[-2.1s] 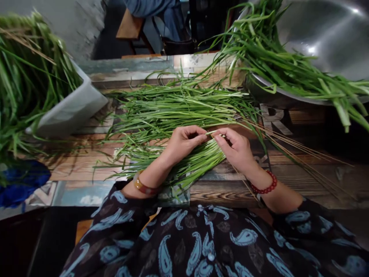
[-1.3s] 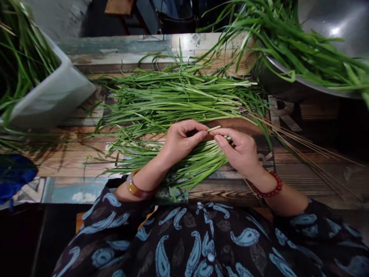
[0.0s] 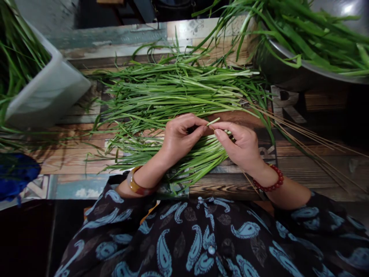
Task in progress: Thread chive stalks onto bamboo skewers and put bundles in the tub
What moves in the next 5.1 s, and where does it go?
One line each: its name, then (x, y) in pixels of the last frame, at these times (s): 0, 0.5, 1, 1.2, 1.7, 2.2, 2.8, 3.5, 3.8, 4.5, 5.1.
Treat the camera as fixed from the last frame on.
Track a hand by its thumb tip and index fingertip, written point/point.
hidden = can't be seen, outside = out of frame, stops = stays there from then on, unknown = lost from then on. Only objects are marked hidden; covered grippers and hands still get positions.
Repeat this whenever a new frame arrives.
single chive stalk: (210, 123) (215, 129) hidden hidden hidden hidden hidden hidden hidden hidden hidden
single chive stalk: hidden hidden hidden hidden (208, 112) (212, 112) (213, 120) (213, 120) (213, 121) (218, 128) hidden
left hand: (210, 127)/(211, 129) (211, 132)/(213, 135) (211, 134)/(214, 138) (210, 135)/(213, 140) (202, 111)/(209, 104) (210, 105)/(208, 111) (216, 126)/(214, 127) (212, 125)/(212, 128) (212, 127)/(212, 128) (214, 135)/(217, 137) (207, 128)/(210, 127)
right hand: (216, 131)/(208, 129) (215, 131)/(217, 124) (214, 133)/(213, 130) (214, 133)/(213, 134) (215, 132)/(215, 134) (218, 131)/(215, 134) (221, 129)/(217, 130) (221, 130)/(211, 126) (221, 129)/(212, 126) (221, 129)/(215, 123) (216, 128)/(215, 130)

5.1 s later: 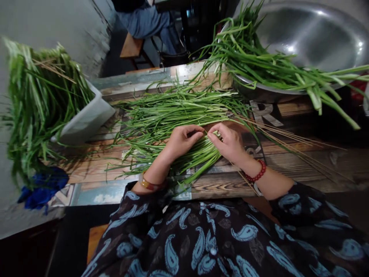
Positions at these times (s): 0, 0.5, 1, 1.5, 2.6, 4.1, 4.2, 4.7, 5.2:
skewered chive bundle: (199, 155) (201, 153) (199, 154) (199, 153) (200, 153) (201, 156) (202, 155) (188, 146) (176, 147)
single chive stalk: hidden (215, 119) (208, 126) (204, 129) (206, 129) (209, 133) (208, 132) hidden hidden
left hand: (203, 134)/(206, 133) (212, 122)/(211, 124) (206, 132)/(207, 130) (200, 133)/(203, 135) (201, 132)/(205, 133) (204, 138)/(207, 139) (205, 139)/(207, 138) (193, 127)/(191, 127) (176, 131)/(178, 106)
right hand: (209, 134)/(210, 135) (212, 133)/(210, 136) (213, 134)/(212, 137) (214, 132)/(211, 133) (214, 133)/(213, 123) (218, 128)/(214, 130) (222, 126)/(213, 128) (214, 127)/(208, 131) (209, 135)/(209, 138)

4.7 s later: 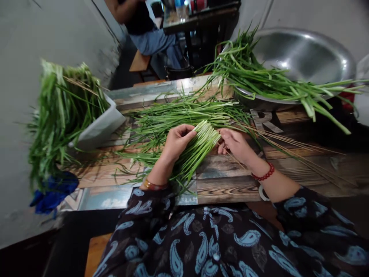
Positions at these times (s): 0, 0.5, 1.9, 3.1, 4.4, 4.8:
skewered chive bundle: (195, 151) (185, 150) (186, 173) (183, 172) (196, 159) (199, 141)
left hand: (200, 133)/(198, 133) (186, 136)/(188, 114) (177, 141)/(191, 132) (186, 149)/(194, 129) (191, 141)/(193, 133) (171, 131)/(176, 117)
right hand: (219, 132)/(213, 137) (216, 139)/(214, 143) (215, 131)/(217, 138) (211, 128)/(213, 135) (222, 118)/(221, 126) (232, 108)/(231, 114)

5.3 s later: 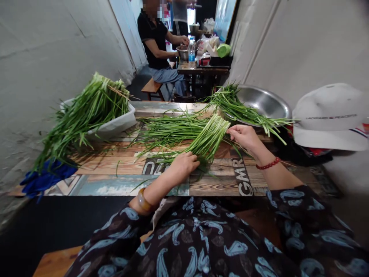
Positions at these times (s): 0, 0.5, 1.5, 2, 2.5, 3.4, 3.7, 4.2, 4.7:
skewered chive bundle: (205, 140) (204, 150) (212, 150) (195, 147) (174, 126) (67, 103) (93, 111) (95, 107) (90, 108)
left hand: (198, 167)/(200, 171) (126, 110)/(125, 110) (215, 152)/(214, 151) (194, 146)/(194, 139) unknown
right hand: (228, 131)/(227, 134) (231, 142)/(231, 144) (234, 152)/(230, 155) (224, 155)/(220, 155) (206, 160)/(202, 158) (95, 86)/(97, 90) (112, 97)/(109, 93) (114, 94)/(106, 93) (136, 130)/(132, 129)

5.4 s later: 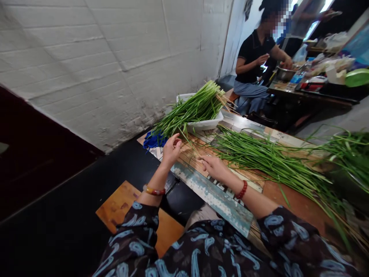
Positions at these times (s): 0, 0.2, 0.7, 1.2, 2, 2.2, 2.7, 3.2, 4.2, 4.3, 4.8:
single chive stalk: hidden hidden hidden hidden (285, 174) (292, 174) (291, 174) (295, 178) (289, 170) (292, 172) (290, 174)
bamboo skewer: hidden hidden hidden hidden hidden hidden hidden outside (333, 221) (331, 222) (324, 213)
left hand: (182, 141)/(182, 133) (184, 136)/(183, 127) (248, 170)/(263, 158) (298, 205)/(312, 211) (286, 175)/(281, 178) (295, 175)/(287, 179) (297, 177)/(288, 178) (298, 181)/(290, 184) (289, 174)/(285, 174) (290, 175)/(285, 175) (296, 178)/(286, 177)

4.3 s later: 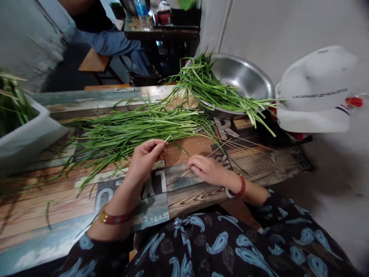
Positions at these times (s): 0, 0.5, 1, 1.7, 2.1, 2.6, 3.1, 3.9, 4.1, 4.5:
single chive stalk: (166, 140) (162, 146) (166, 146) (169, 147) (168, 147) (169, 148) (171, 146) (170, 147) (171, 148) (175, 151)
bamboo skewer: (205, 158) (194, 161) (196, 171) stops
left hand: (165, 145)/(165, 147) (165, 148)/(164, 150) (167, 151)/(169, 150) (168, 149)/(170, 148) (169, 150)/(170, 150) (169, 150)/(171, 150) (170, 150)/(171, 151) (170, 151)/(168, 153) (170, 151)/(169, 153) (176, 154)/(173, 157)
right hand: (192, 166)/(187, 169) (191, 146)/(185, 138) (175, 157)/(169, 156) (175, 154)/(169, 153) (175, 154)/(169, 152) (175, 155)/(170, 152) (174, 154)/(169, 152) (174, 153)/(170, 140) (174, 153)/(171, 143) (173, 153)/(176, 150)

